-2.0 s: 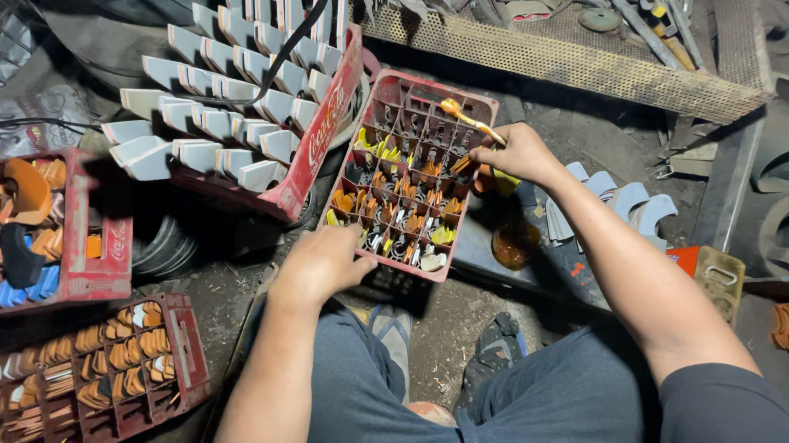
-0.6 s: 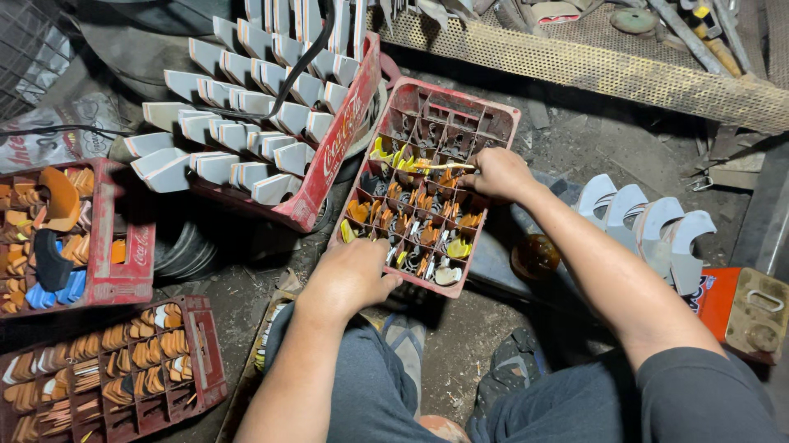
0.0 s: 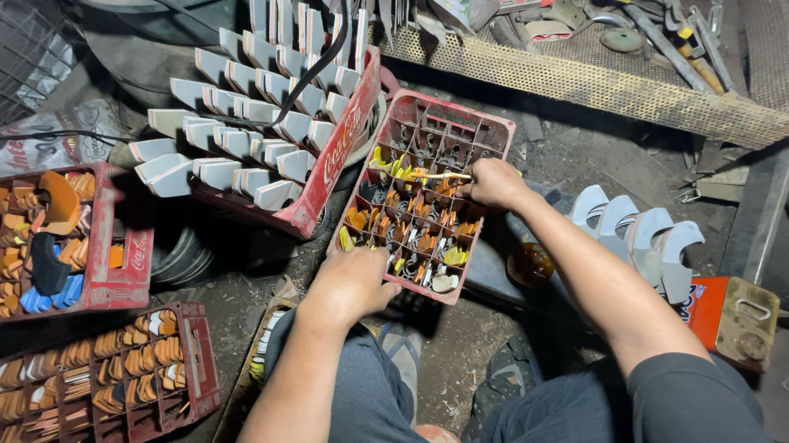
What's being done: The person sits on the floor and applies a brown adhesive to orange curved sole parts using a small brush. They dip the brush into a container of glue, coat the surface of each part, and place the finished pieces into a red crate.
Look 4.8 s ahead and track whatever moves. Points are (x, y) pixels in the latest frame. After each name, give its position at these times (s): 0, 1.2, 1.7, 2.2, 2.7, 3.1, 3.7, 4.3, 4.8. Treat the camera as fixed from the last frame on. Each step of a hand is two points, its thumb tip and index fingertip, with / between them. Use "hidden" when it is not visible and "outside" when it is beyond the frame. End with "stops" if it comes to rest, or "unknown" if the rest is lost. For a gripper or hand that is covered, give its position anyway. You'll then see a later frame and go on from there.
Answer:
glue-coated toothbrush: (441, 176) outside outside outside outside outside (590, 257) (569, 236) (551, 251)
dark gray curved sole pieces: hidden (547, 213) (547, 213) (554, 206) (561, 199) (567, 193) (541, 261) (501, 271) (503, 286)
left hand: (394, 288)/(380, 271) (479, 284)/(467, 253) (532, 207)/(542, 179) (525, 196)/(546, 135) (529, 203)/(546, 142) (573, 169)/(565, 99) (540, 281)/(480, 188) (468, 239)/(443, 199) (501, 260)/(479, 218)
right hand: (448, 195)/(465, 186) (748, 309)/(723, 307) (768, 320)/(733, 327) (761, 328)/(729, 322) (745, 324)/(720, 316) (719, 306)/(695, 306) (542, 295)/(558, 265) (517, 277)/(525, 246) (506, 288)/(533, 258)

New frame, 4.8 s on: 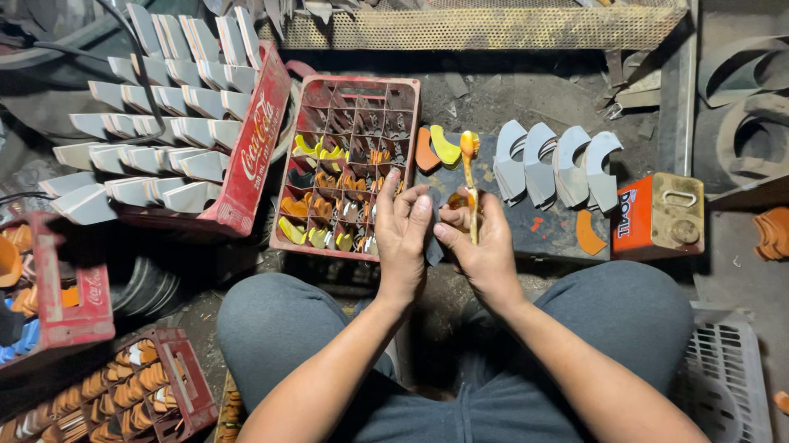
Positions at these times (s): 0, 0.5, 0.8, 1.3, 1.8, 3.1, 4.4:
glue-coated toothbrush: (471, 185) (463, 200) (741, 208) (711, 341) (696, 340) (489, 172) (496, 178)
dark gray curved sole pieces: (433, 228) (449, 263) (616, 262) (628, 314) (625, 311) (447, 217) (466, 224)
left hand: (422, 203)/(400, 172) (431, 209)/(436, 188) (404, 200)/(427, 197) (401, 198)/(413, 197) (430, 210)/(426, 195) (429, 230)/(391, 147) (456, 233)/(425, 169)
right hand: (438, 229)/(459, 196) (475, 241)/(478, 189) (678, 258)/(722, 212) (678, 313)/(691, 315) (660, 320)/(680, 306) (476, 214)/(468, 188) (481, 212)/(497, 175)

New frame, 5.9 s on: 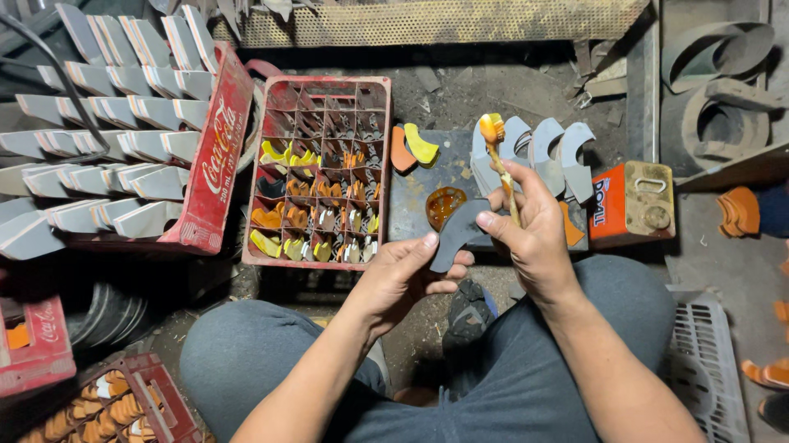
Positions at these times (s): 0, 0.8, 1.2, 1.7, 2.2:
glue-coated toothbrush: (503, 170) (513, 186) (461, 205) stops
dark gray curved sole pieces: (457, 230) (409, 134) (415, 158) (431, 161) (419, 158)
left hand: (429, 236)/(456, 249) (407, 158)/(379, 140) (421, 175)/(382, 163) (437, 174)/(400, 157) (424, 172)/(385, 157)
right hand: (480, 218)/(494, 166) (529, 199)/(531, 195) (479, 209)/(476, 200) (473, 218)/(466, 209) (481, 218)/(472, 209)

